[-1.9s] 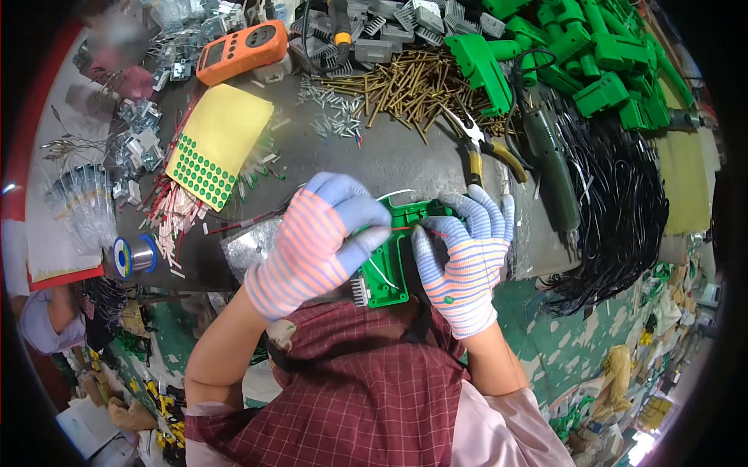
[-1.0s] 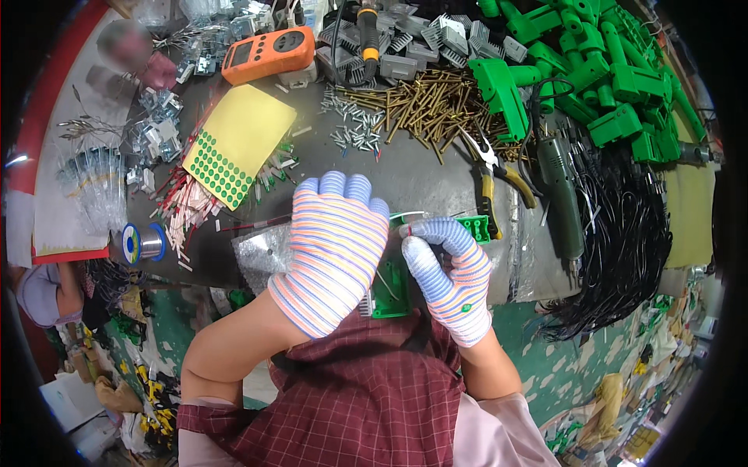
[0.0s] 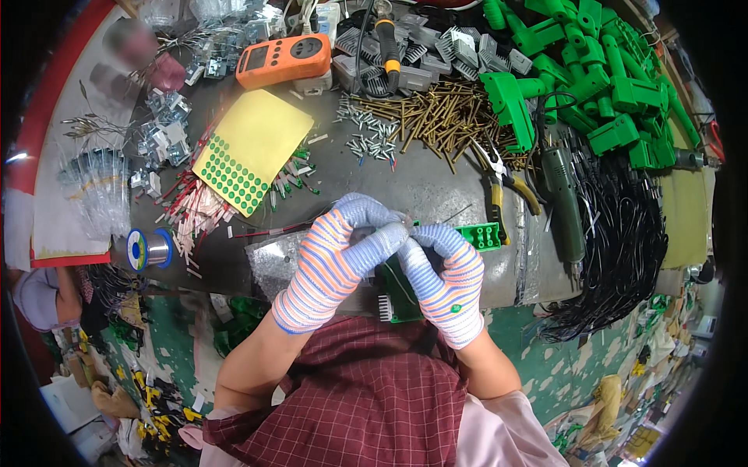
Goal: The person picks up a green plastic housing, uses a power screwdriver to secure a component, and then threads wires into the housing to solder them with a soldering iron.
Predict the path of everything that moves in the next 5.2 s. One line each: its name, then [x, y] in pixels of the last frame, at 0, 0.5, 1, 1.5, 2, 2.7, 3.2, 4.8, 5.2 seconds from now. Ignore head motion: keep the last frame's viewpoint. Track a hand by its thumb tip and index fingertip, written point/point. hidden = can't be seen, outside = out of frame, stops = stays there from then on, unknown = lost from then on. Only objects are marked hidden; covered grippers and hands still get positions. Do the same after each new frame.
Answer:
green plastic housing half with wires: [400, 259] [405, 264] [413, 257] [421, 248] [419, 246] [406, 303] [433, 299] [419, 250] [414, 252]
small white insulating sleeve: hidden hidden hidden hidden hidden hidden [244, 228] [447, 216] [425, 228]
left hand: [396, 234]/[396, 228] [409, 247]/[408, 237] [421, 239]/[413, 230] [417, 240]/[411, 233] [415, 233]/[408, 228] [418, 225]/[426, 185] [439, 244]/[448, 218] [418, 233]/[412, 224] [421, 237]/[410, 218]
right hand: [401, 249]/[406, 242] [440, 249]/[428, 224] [445, 229]/[453, 222] [454, 231]/[459, 232] [451, 205]/[456, 233] [287, 214]/[278, 199] [254, 215]/[242, 205] [450, 226]/[449, 212] [433, 235]/[426, 221]

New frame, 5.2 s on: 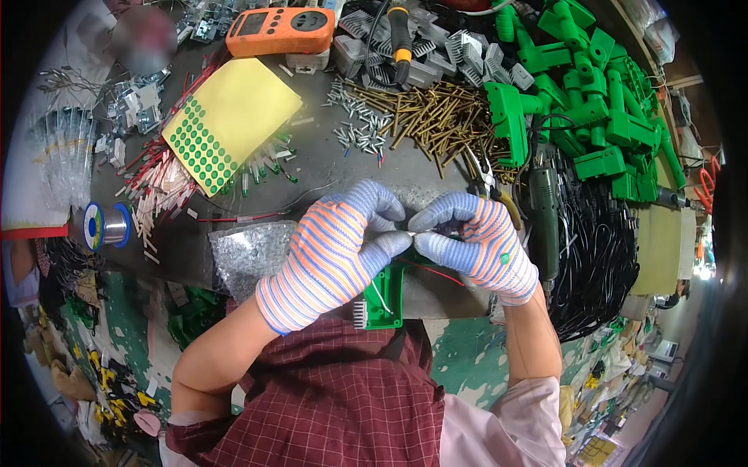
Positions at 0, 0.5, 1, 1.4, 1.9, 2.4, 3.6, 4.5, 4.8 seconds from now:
green plastic housing half with wires: [400, 259] [370, 275] [373, 250] [359, 249] [376, 249] stops
bundled black power cord: hidden hidden [572, 261] [575, 255] [650, 302] [588, 288] [508, 279] [507, 268] [487, 259]
small white insulating sleeve: [411, 233] [391, 223] [371, 213] stops
left hand: [405, 243]/[395, 221] [364, 252]/[348, 226] [319, 280]/[313, 223] [303, 279]/[299, 226] [309, 293]/[292, 230] [315, 311]/[361, 273] [426, 302]/[425, 290] [387, 296]/[398, 263] [391, 304]/[400, 274]
right hand: [419, 243]/[411, 226] [404, 258]/[399, 239] [560, 259]/[574, 251] [562, 254]/[572, 250] [682, 278]/[670, 260] [601, 254]/[586, 210] [425, 324]/[377, 347] [406, 300]/[398, 286] [391, 295]/[399, 283]

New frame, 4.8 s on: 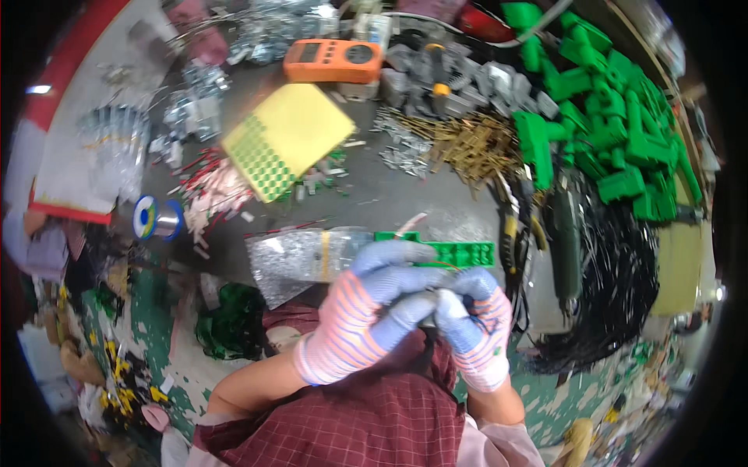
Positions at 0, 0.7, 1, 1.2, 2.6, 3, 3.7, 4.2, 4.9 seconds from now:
bundled black power cord: [514, 269] [521, 241] [516, 231] [518, 239] [524, 271] [524, 271] [525, 274] [525, 286] [525, 289]
thin red wire with green LED: hidden [216, 221] [219, 217] [220, 215] [416, 289] [415, 292] hidden hidden hidden
left hand: [431, 303]/[440, 278] [219, 257]/[215, 251] [261, 232]/[257, 222] [210, 234]/[204, 225] [405, 302]/[400, 289] [402, 300]/[397, 290] [431, 312]/[440, 302] [427, 299]/[429, 286] [429, 323]/[428, 303]
right hand: [430, 298]/[438, 289] [477, 290]/[480, 291] [466, 286]/[470, 282] [473, 289]/[476, 282] [428, 306]/[439, 295] [423, 312]/[434, 299] [453, 304]/[459, 285] [444, 314]/[442, 305] [430, 326]/[432, 317]

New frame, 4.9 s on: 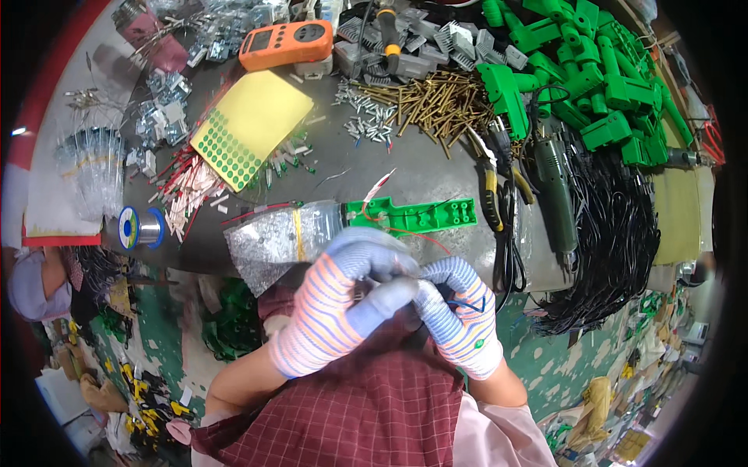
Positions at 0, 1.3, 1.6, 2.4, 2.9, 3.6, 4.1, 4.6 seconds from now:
bundled black power cord: [507, 239] [501, 172] [501, 229] [511, 228] [504, 225] [501, 231] stops
left hand: [406, 287]/[402, 267] [377, 243]/[375, 230] [370, 248]/[376, 234] [384, 252]/[382, 241] [383, 245]/[380, 234] [387, 247]/[382, 233] [390, 250]/[389, 232] [388, 254]/[385, 241]
right hand: [411, 292]/[413, 282] [450, 203]/[449, 194] [383, 259]/[390, 251] [414, 248]/[416, 222] [433, 298]/[431, 281] [406, 244]/[404, 238] [402, 245]/[405, 239] [410, 258]/[409, 236]

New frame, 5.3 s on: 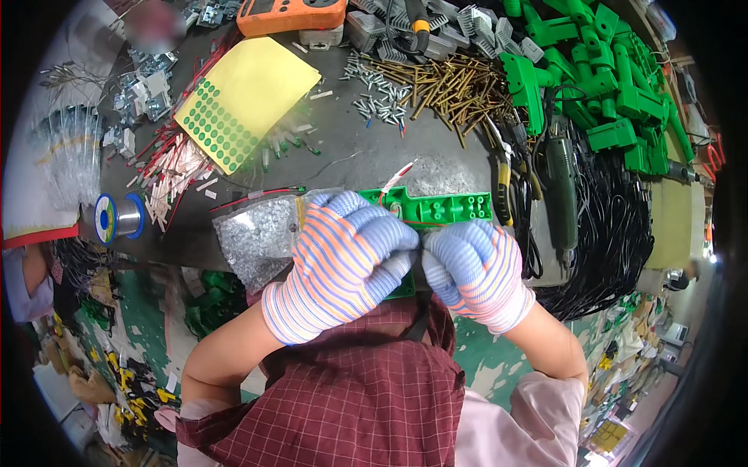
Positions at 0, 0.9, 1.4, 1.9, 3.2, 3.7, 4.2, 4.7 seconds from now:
bundled black power cord: [524, 231] [526, 235] [531, 235] [538, 228] [531, 178] [521, 184] [520, 211] [503, 272]
red lead wire: [443, 238] [443, 238] [443, 238] [413, 179] [446, 190] [452, 196] [458, 202] [463, 207]
left hand: [403, 256]/[405, 242] [403, 254]/[408, 245] [424, 222]/[450, 206] [418, 194]/[416, 190] [435, 202]/[433, 201] [443, 187]/[437, 187] [450, 210]/[438, 208] [447, 216]/[440, 213]
right hand: [429, 259]/[425, 232] [432, 246]/[436, 229] [484, 288]/[488, 270] [449, 227]/[461, 215] [465, 194]/[461, 179] [470, 166]/[461, 169] [510, 290]/[510, 268] [505, 190]/[506, 176]

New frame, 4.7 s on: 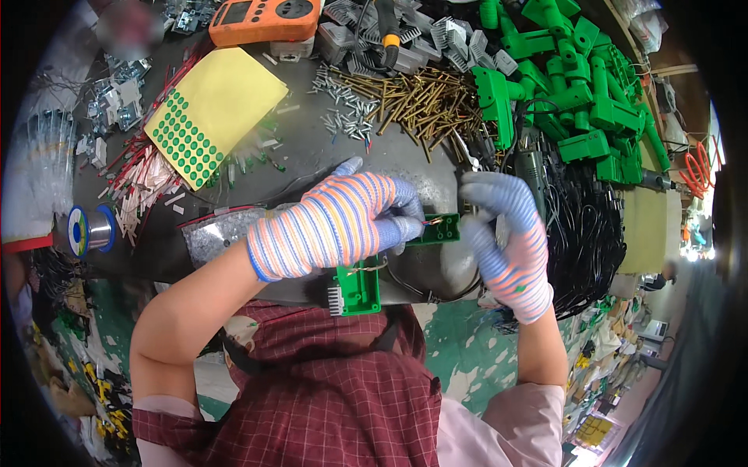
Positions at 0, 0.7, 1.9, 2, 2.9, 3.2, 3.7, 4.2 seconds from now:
bundled black power cord: [470, 286] [471, 286] [468, 288] [460, 296] [478, 180] [471, 266] [463, 281] [425, 303]
yellow sheet of green stickers: [215, 117] [215, 117] [215, 117] [215, 117] [215, 117] [215, 117] [206, 100] [224, 86]
left hand: [412, 232]/[405, 229] [408, 232]/[400, 226] [404, 231]/[401, 224] [404, 232]/[402, 225] [412, 244]/[413, 235] [416, 241]/[413, 228] [426, 238]/[432, 216] [413, 221]/[433, 186]
right hand: [471, 206]/[472, 192] [456, 211]/[456, 236] [451, 214]/[453, 243] [450, 229]/[461, 217] [435, 226]/[440, 236] [432, 149]/[438, 169] [198, 180]/[186, 170] [205, 184]/[205, 165]

